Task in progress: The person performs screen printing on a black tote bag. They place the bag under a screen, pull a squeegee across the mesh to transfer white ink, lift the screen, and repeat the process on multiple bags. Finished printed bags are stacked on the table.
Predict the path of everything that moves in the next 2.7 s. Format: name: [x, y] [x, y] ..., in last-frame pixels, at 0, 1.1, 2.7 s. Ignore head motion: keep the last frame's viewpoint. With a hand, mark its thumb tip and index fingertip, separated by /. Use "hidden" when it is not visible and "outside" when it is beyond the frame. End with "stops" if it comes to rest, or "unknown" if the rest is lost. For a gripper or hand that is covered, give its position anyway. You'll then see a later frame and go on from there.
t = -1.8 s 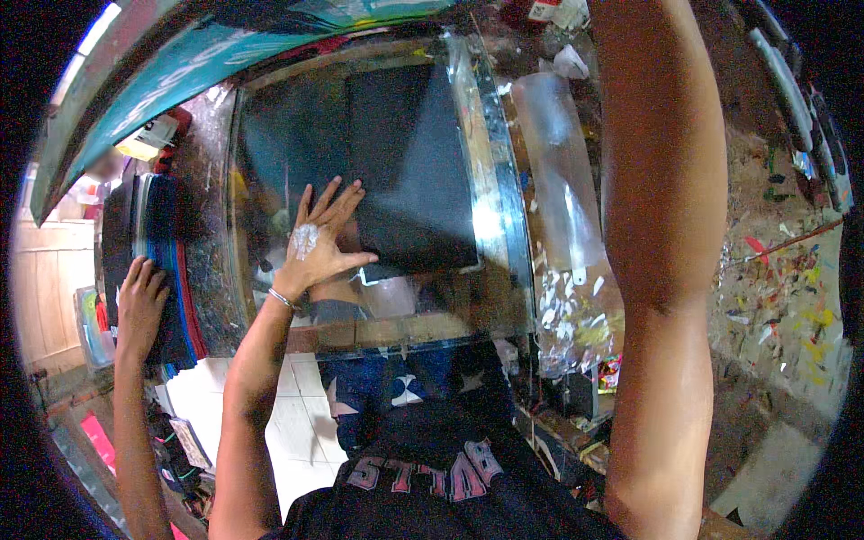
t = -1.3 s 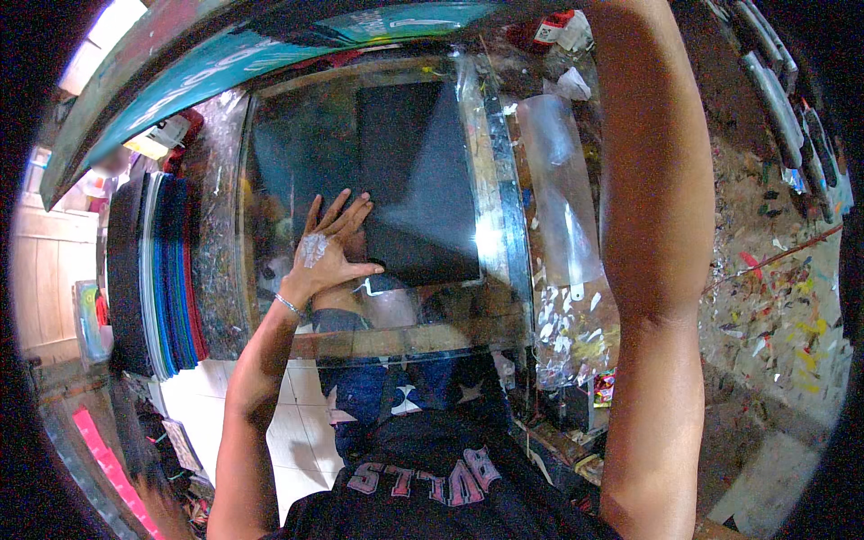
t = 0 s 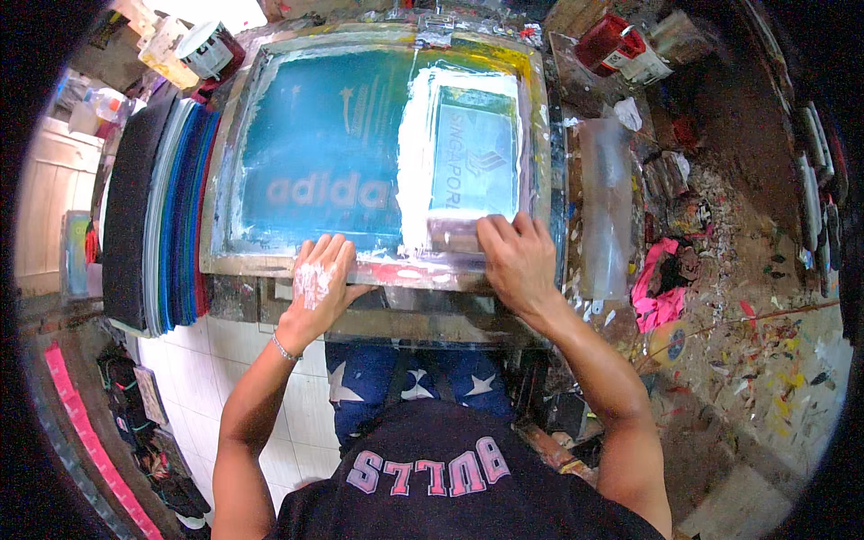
wooden screen-printing frame with teal mesh: [385, 155] [386, 154] outside
left hand: [362, 288]/[347, 262] [366, 282]/[346, 256] [365, 127]/[364, 102]

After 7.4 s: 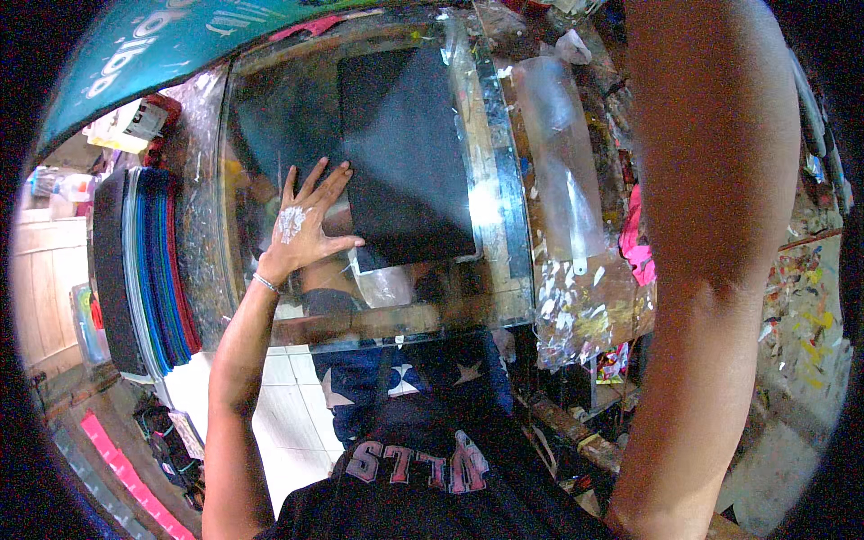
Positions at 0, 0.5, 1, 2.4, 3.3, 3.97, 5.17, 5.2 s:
wooden screen-printing frame with teal mesh: hidden [266, 14] [310, 165] [317, 161] [319, 166] [316, 169] stops
wooden squeegee: hidden hidden [388, 178] [382, 40] [362, 40] [400, 119] [370, 40] [368, 44]
left hand: [356, 242]/[344, 171] [169, 100]/[108, 76] [332, 288]/[311, 262] [335, 307]/[310, 286] [334, 309]/[310, 287] [335, 303]/[311, 284] [336, 299]/[312, 276] [336, 300]/[312, 277]

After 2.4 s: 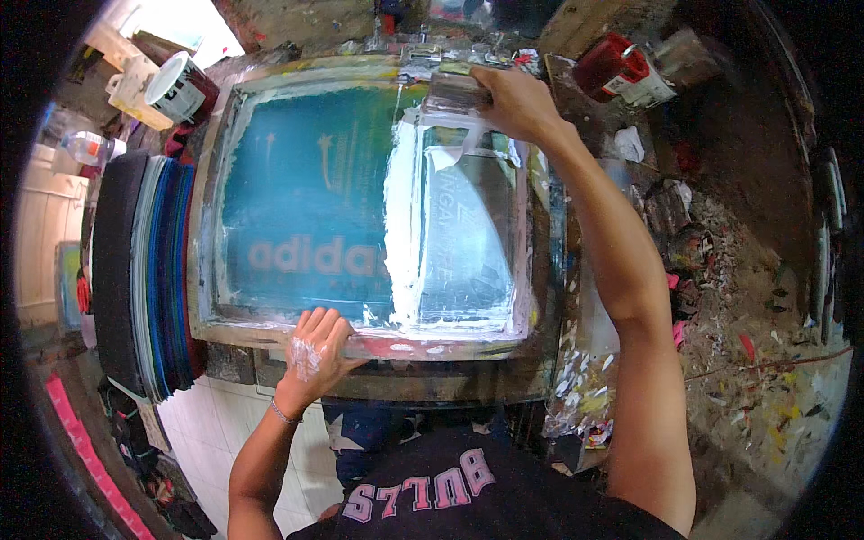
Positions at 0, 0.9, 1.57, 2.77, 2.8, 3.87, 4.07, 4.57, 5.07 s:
wooden squeegee: [462, 92] [444, 87] [465, 186] [451, 89] [447, 92] [454, 270] [457, 266] [454, 185] [448, 126]
left hand: [361, 359]/[342, 337] [359, 359]/[342, 337] [361, 355]/[344, 336] [363, 351]/[346, 327] [363, 351]/[346, 328] [365, 342]/[343, 320] [367, 342]/[345, 320] [361, 348]/[343, 327] [359, 352]/[340, 331]
right hand: [478, 107]/[473, 81] [470, 98]/[461, 74] [499, 193]/[494, 178] [472, 111]/[470, 87] [465, 105]/[464, 82] [491, 280]/[482, 267] [495, 277]/[485, 263] [479, 203]/[472, 188] [476, 133]/[472, 117]

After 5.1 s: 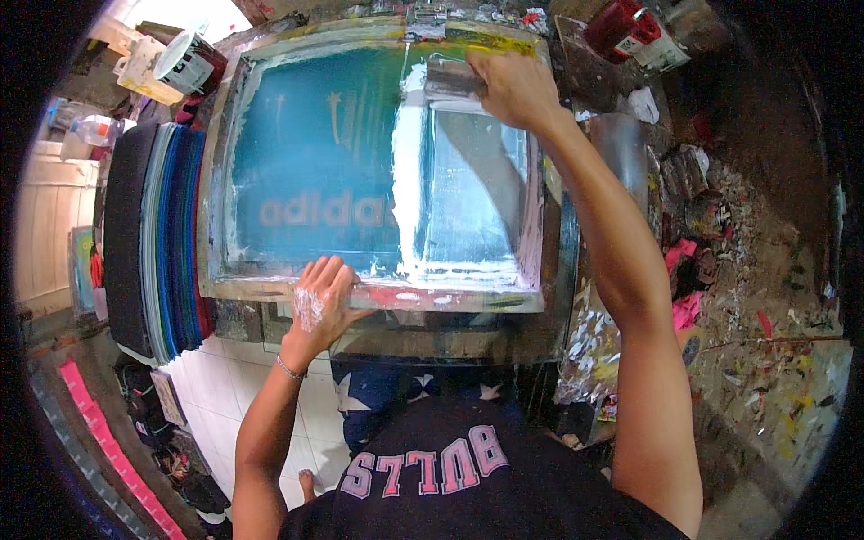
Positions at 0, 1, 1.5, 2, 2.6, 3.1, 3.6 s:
wooden screen-printing frame with teal mesh: [378, 165] [313, 129] [320, 67] [334, 1] outside outside outside
wooden squeegee: [456, 81] [513, 35] hidden hidden hidden hidden hidden
black tote bag: hidden [472, 264] [471, 170] [469, 163] [482, 205] [472, 213] [224, 273]
left hand: [368, 307]/[348, 284] [290, 165]/[250, 101] [402, 174]/[369, 206] [391, 176]/[380, 169] [444, 316]/[448, 300] [442, 143]/[444, 118] [173, 249]/[147, 223]
right hand: [485, 87]/[480, 72] [532, 64]/[623, 90] unknown

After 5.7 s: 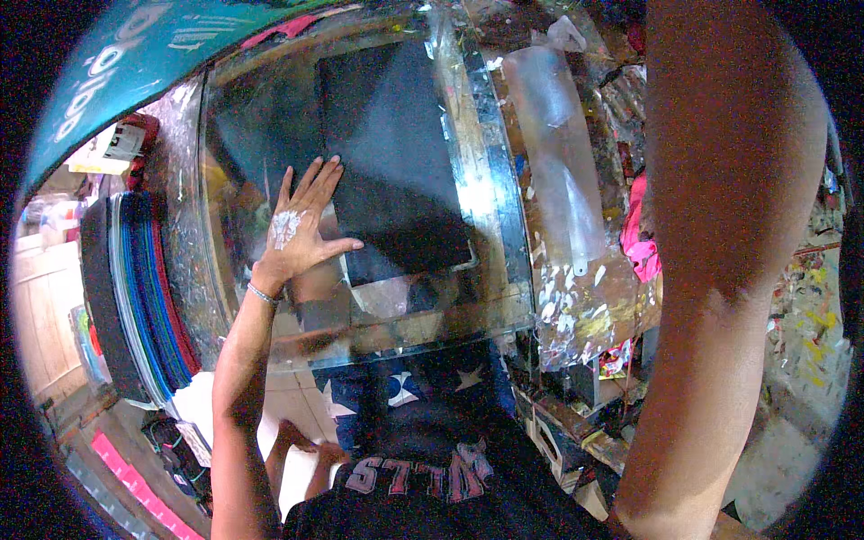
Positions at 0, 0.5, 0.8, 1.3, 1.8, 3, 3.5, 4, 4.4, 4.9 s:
wooden screen-printing frame with teal mesh: hidden hidden hidden [262, 173] [292, 172] [292, 174] [182, 179] [193, 79] [206, 35] [220, 1]
wooden squeegee: hidden hidden hidden [360, 240] [388, 237] [383, 232] [274, 59] hidden hidden hidden
black tote bag: [394, 162] [394, 162] [391, 161] hidden hidden hidden [351, 255] [400, 162] [393, 165] [116, 327]
left hand: [359, 244]/[337, 164] [359, 242]/[339, 165] [359, 239]/[337, 163] [294, 307]/[272, 275] [336, 301]/[314, 282] [335, 300]/[310, 284] [195, 237]/[152, 184] [338, 102]/[329, 75] [335, 110]/[335, 96] [90, 355]/[82, 352]

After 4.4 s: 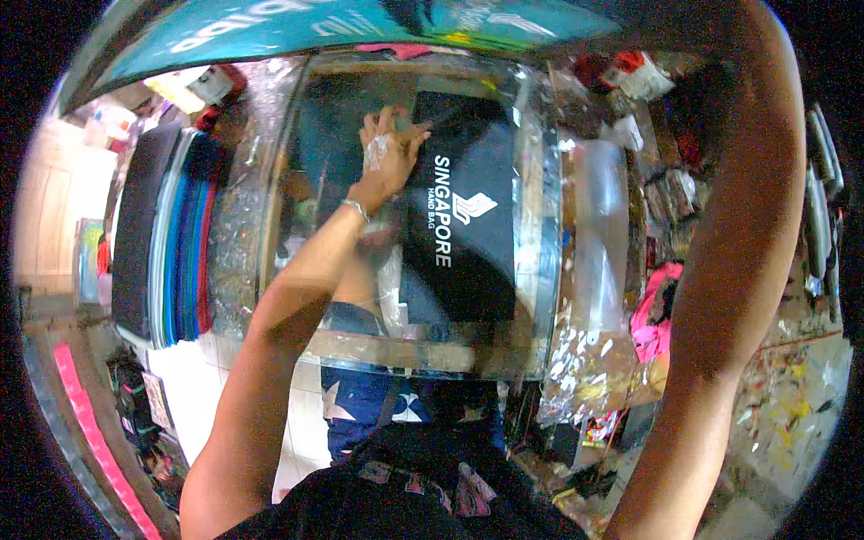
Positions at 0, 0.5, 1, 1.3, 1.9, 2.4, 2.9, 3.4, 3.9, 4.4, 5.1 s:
wooden screen-printing frame with teal mesh: [353, 24] outside [313, 26] [402, 13] [424, 10] [370, 137] [372, 187] [371, 184] [375, 184] [356, 186] [353, 16]
wooden squeegee: hidden hidden hidden hidden hidden [489, 114] [448, 223] [452, 140] [446, 186] [443, 268] hidden
black tote bag: [459, 207] [140, 252] [138, 278] [138, 278] [138, 278] [138, 278] [138, 278] [138, 278] hidden hidden hidden
black tote bag: hidden [463, 195] [463, 195] [460, 200] [461, 202] [457, 285] hidden hidden hidden hidden [459, 205]
left hand: [420, 140]/[424, 127] [97, 266]/[89, 258] [269, 233]/[243, 197] [403, 261]/[405, 189] [397, 264]/[405, 193] [281, 207]/[241, 114] [358, 312]/[344, 286] [354, 317]/[342, 293] [354, 317]/[340, 296] [356, 310]/[332, 276] [426, 136]/[425, 109]

